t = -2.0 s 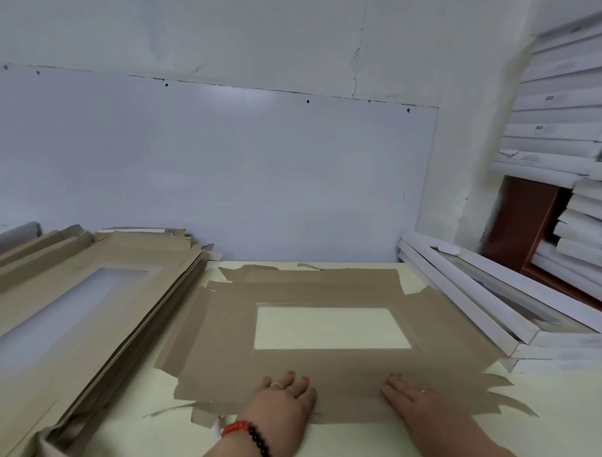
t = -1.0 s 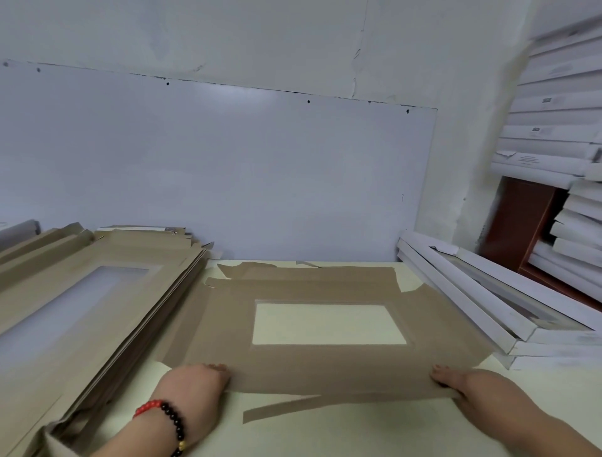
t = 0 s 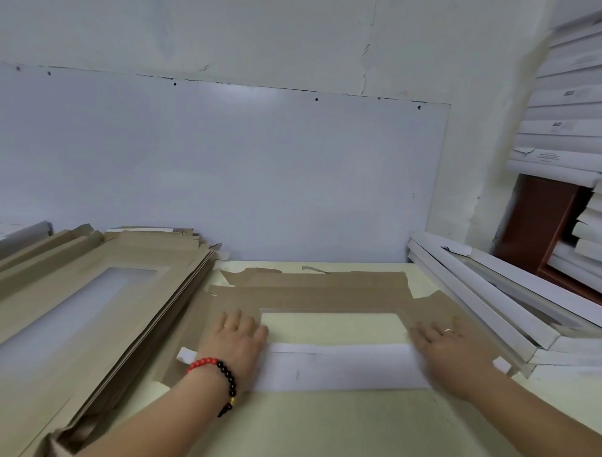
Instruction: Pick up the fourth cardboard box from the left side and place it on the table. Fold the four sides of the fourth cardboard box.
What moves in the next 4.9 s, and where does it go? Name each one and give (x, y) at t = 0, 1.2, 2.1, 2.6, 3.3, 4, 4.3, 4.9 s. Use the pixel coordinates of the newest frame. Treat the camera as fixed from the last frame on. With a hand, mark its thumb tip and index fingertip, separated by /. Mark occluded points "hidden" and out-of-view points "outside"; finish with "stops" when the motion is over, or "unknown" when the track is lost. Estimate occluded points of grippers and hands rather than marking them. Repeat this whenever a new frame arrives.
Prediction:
left hand: (248, 347)/(264, 319) (258, 395)/(249, 355) (269, 373)/(267, 322) (269, 355)/(277, 349) (292, 380)/(296, 361) (278, 382)/(266, 344) (276, 382)/(284, 351) (316, 417)/(331, 386)
right hand: (430, 355)/(410, 321) (422, 375)/(438, 398) (399, 386)/(397, 324) (397, 359)/(381, 332) (350, 382)/(358, 368) (391, 380)/(386, 344) (393, 401)/(392, 384) outside/(394, 430)

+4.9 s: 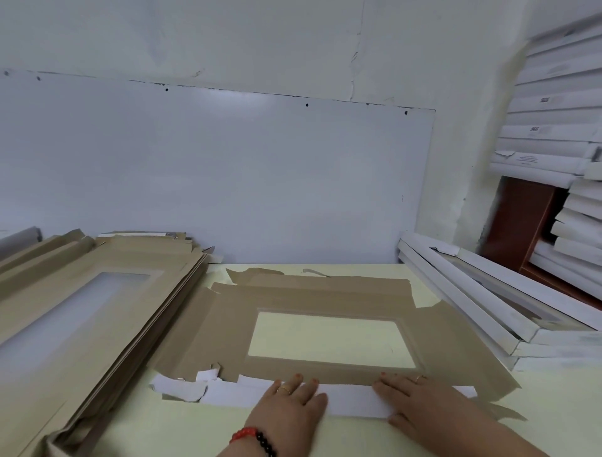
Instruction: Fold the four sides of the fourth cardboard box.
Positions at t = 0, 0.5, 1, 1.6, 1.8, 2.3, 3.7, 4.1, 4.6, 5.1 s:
brown and white cardboard box blank with window: (329, 340) (328, 342) (328, 342) (330, 343) (330, 344) (331, 344) (317, 349) (314, 364) (312, 363) (311, 352)
left hand: (310, 414)/(325, 383) (273, 382)/(289, 371) (311, 388)/(299, 347) (235, 375)/(227, 339) (230, 368)/(220, 335) (236, 452)/(244, 420) (257, 369)/(274, 338) (244, 365)/(280, 336) (294, 343)/(298, 327) (312, 419)/(305, 409)
right hand: outside/(386, 424) (407, 406)/(394, 392) (316, 382)/(322, 386) (417, 378)/(418, 339) (430, 370)/(424, 338) (446, 391)/(449, 396) (358, 388)/(342, 400) (431, 416)/(411, 392) (384, 456)/(394, 430) (400, 420)/(401, 426)

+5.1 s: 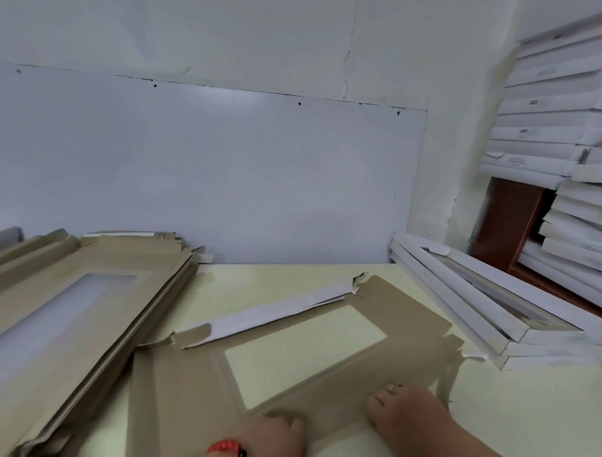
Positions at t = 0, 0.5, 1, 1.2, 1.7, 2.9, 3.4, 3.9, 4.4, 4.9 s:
brown and white cardboard box blank with window: (303, 354) (322, 361) (325, 356) (322, 353) (323, 351) (323, 350) (315, 349) stops
left hand: (303, 423)/(297, 413) (238, 421)/(239, 420) (291, 391)/(262, 373) (309, 382)/(283, 361) (287, 382)/(264, 335) (248, 343)/(245, 343) (254, 401)/(253, 396) (289, 427)/(298, 409) (245, 410)/(238, 408) (210, 395)/(206, 395)
right hand: (392, 423)/(393, 429) (381, 417)/(368, 407) (355, 406)/(369, 360) (325, 394)/(342, 317) (341, 421)/(348, 374) (380, 392)/(382, 331) (400, 394)/(411, 403) outside/(337, 432) (416, 405)/(405, 390) (475, 407)/(450, 405)

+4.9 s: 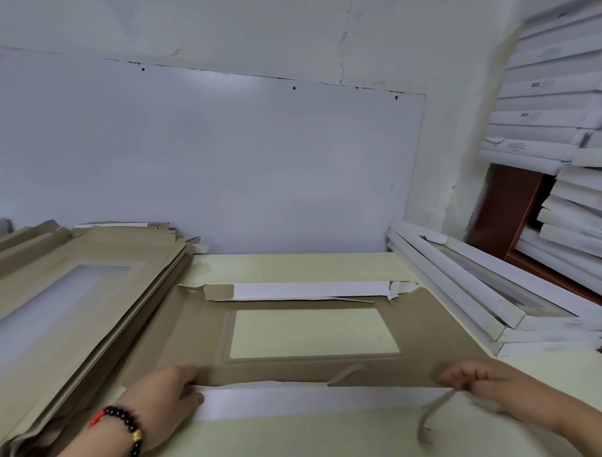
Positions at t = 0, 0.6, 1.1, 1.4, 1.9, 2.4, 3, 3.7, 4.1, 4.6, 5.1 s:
brown and white cardboard box blank with window: (310, 335) (312, 335) (311, 337) (312, 338) (306, 331) (307, 332) (307, 333) (313, 339) (313, 339) (308, 344) (299, 343)
left hand: (205, 385)/(201, 385) (225, 406)/(233, 403) (275, 406)/(290, 350) (294, 447)/(291, 414) (294, 400)/(285, 362) (227, 363)/(227, 353) (252, 420)/(247, 410) (271, 427)/(285, 424) (275, 437)/(295, 428) (292, 409)/(307, 390) (306, 383)/(316, 358)
right hand: (470, 392)/(446, 391) (407, 395)/(404, 377) (377, 400)/(368, 342) (368, 434)/(370, 376) (383, 404)/(388, 349) (402, 378)/(408, 367) (402, 429)/(385, 390) (390, 432)/(380, 396) (414, 404)/(414, 390) (389, 390)/(390, 402) (333, 388)/(330, 382)

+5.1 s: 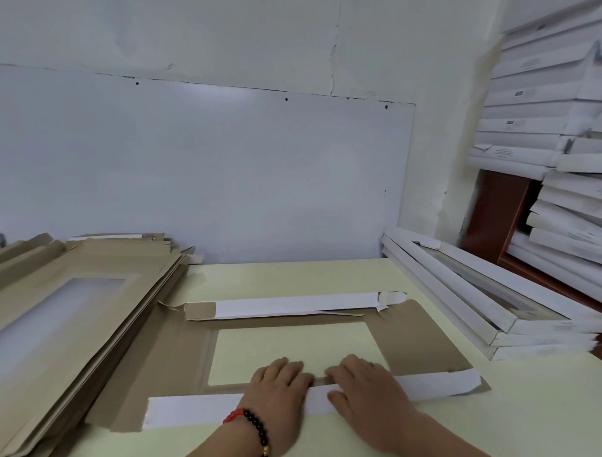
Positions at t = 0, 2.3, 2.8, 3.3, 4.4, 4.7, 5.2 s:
brown and white cardboard box blank with window: (294, 352) (285, 320) (292, 323) (302, 329) (295, 325) stops
left hand: (301, 392)/(312, 367) (253, 427)/(283, 420) (225, 426)/(253, 428) (278, 426)/(281, 356) (285, 410)/(288, 355) (268, 397)/(277, 337) (315, 419)/(312, 375)
right hand: (328, 397)/(326, 391) (314, 364)/(291, 365) (381, 389)/(372, 407) (361, 405)/(371, 405) (375, 377)/(370, 340) (360, 368)/(364, 329) (312, 414)/(297, 391)

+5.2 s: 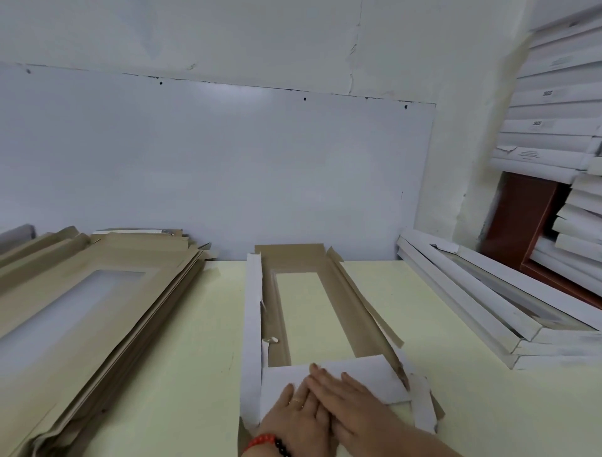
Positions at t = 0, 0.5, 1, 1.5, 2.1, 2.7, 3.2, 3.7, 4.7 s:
left hand: (328, 419)/(326, 375) (312, 440)/(270, 370) (297, 406)/(278, 332) (288, 415)/(290, 390) (302, 395)/(310, 380) (310, 433)/(305, 418) (267, 418)/(254, 434) (271, 392)/(284, 384) (300, 418)/(273, 362)
right hand: (326, 414)/(311, 390) (363, 390)/(385, 349) (371, 378)/(388, 331) (383, 415)/(362, 363) (350, 429)/(351, 413) (333, 422)/(332, 364) (392, 402)/(402, 413) (387, 387)/(363, 376) (382, 391)/(389, 362)

